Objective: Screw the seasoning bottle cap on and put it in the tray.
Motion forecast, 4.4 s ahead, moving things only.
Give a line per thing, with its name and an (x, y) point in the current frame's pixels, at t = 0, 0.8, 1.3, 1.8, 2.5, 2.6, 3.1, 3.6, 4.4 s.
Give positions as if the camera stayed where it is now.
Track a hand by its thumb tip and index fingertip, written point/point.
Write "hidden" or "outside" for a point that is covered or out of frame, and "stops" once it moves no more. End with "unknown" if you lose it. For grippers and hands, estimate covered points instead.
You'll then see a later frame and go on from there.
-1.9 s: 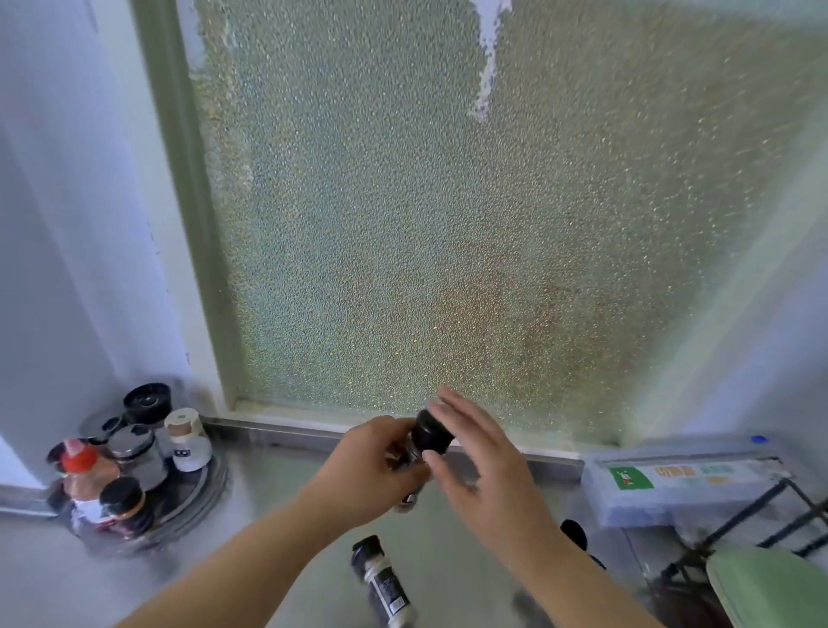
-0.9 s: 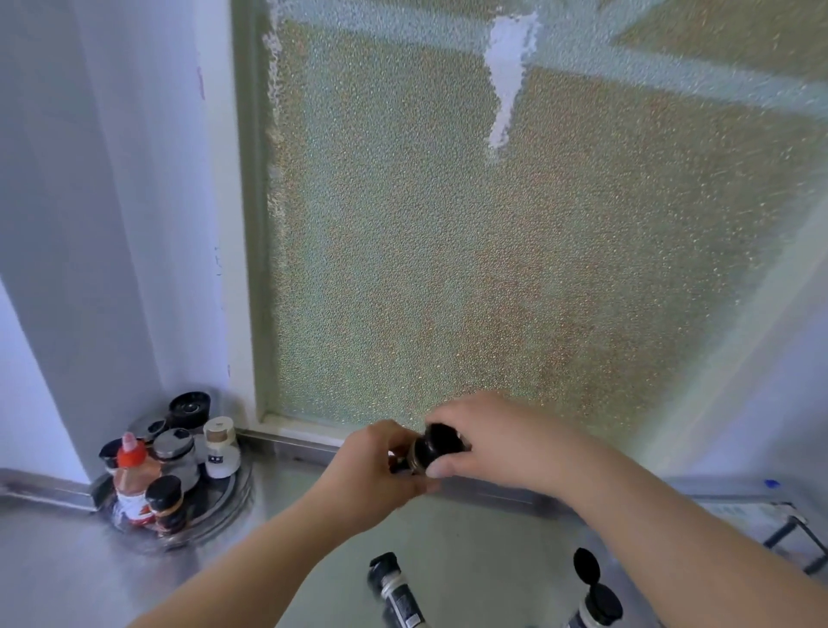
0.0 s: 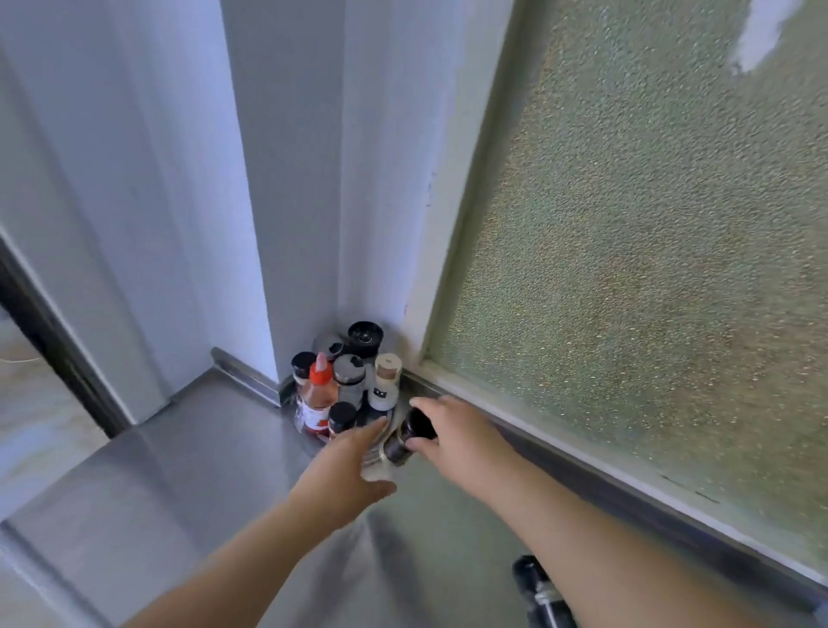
black-capped seasoning bottle: (405, 436) (368, 427) stops
black-capped seasoning bottle: (546, 597) (546, 597) (549, 614) (559, 617) (660, 525) (669, 523) (637, 527) (648, 522) (638, 501)
left hand: (399, 483)/(392, 417) (376, 445)/(385, 428) (563, 593)/(539, 598) outside/(586, 618) (759, 611)/(759, 562) (746, 598)/(778, 540) (711, 605)/(714, 555) (714, 594)/(736, 592) (735, 595)/(714, 536)
right hand: (402, 437)/(405, 409) (418, 452)/(427, 413) (595, 626)/(595, 585) outside/(671, 611) (756, 577)/(739, 507) (759, 580)/(741, 494) (686, 568)/(729, 549) (700, 529)/(744, 538) (733, 590)/(680, 478)

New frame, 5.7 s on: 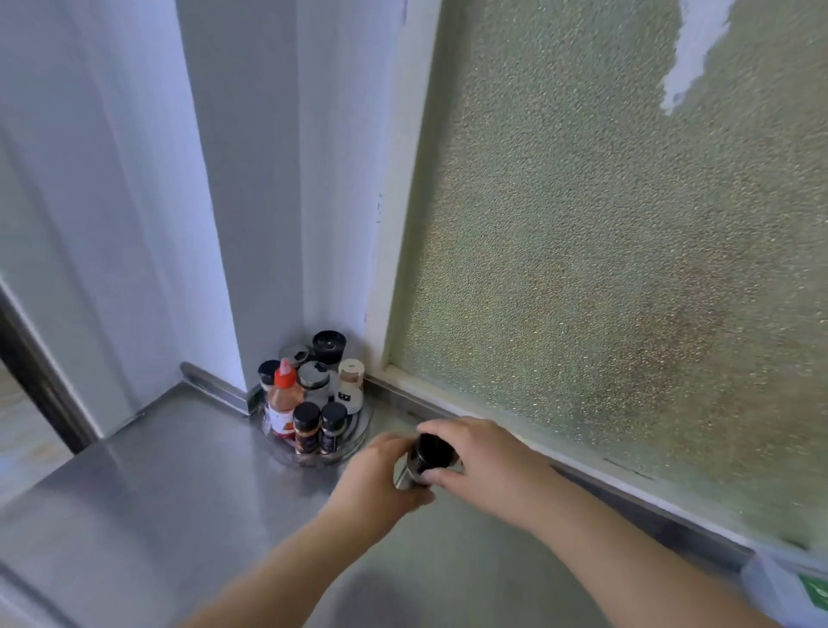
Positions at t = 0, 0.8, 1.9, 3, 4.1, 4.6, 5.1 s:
black-capped seasoning bottle: (422, 464) (350, 407) hidden (355, 419) stops
black-capped seasoning bottle: hidden hidden outside (768, 549) (635, 467) (636, 478) (504, 466)
left hand: (434, 490)/(435, 447) (305, 414)/(312, 388) outside (687, 516)/(666, 489) (623, 504)/(612, 415) (611, 518)/(605, 433) (515, 506)/(508, 461)
right hand: (417, 471)/(409, 422) (357, 415)/(341, 377) outside (686, 501)/(650, 454) (601, 480)/(585, 419) (612, 498)/(587, 406) (495, 470)/(484, 424)

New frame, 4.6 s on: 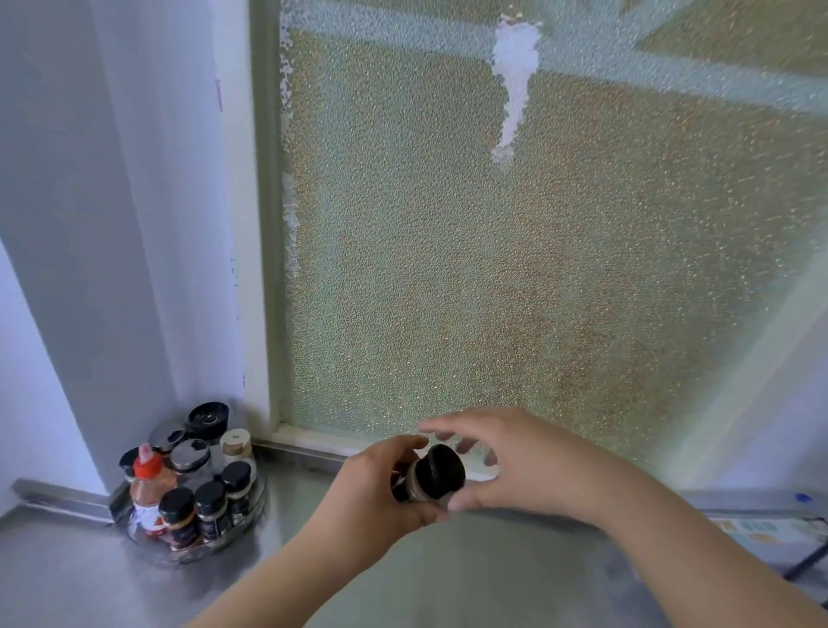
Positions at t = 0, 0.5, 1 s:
black-capped seasoning bottle: (426, 477) (347, 498) (217, 432)
left hand: (451, 516)/(438, 442) (374, 532)/(366, 491) (215, 466)/(205, 435)
right hand: (435, 499)/(414, 423) (346, 503)/(339, 461) (216, 426)/(220, 386)

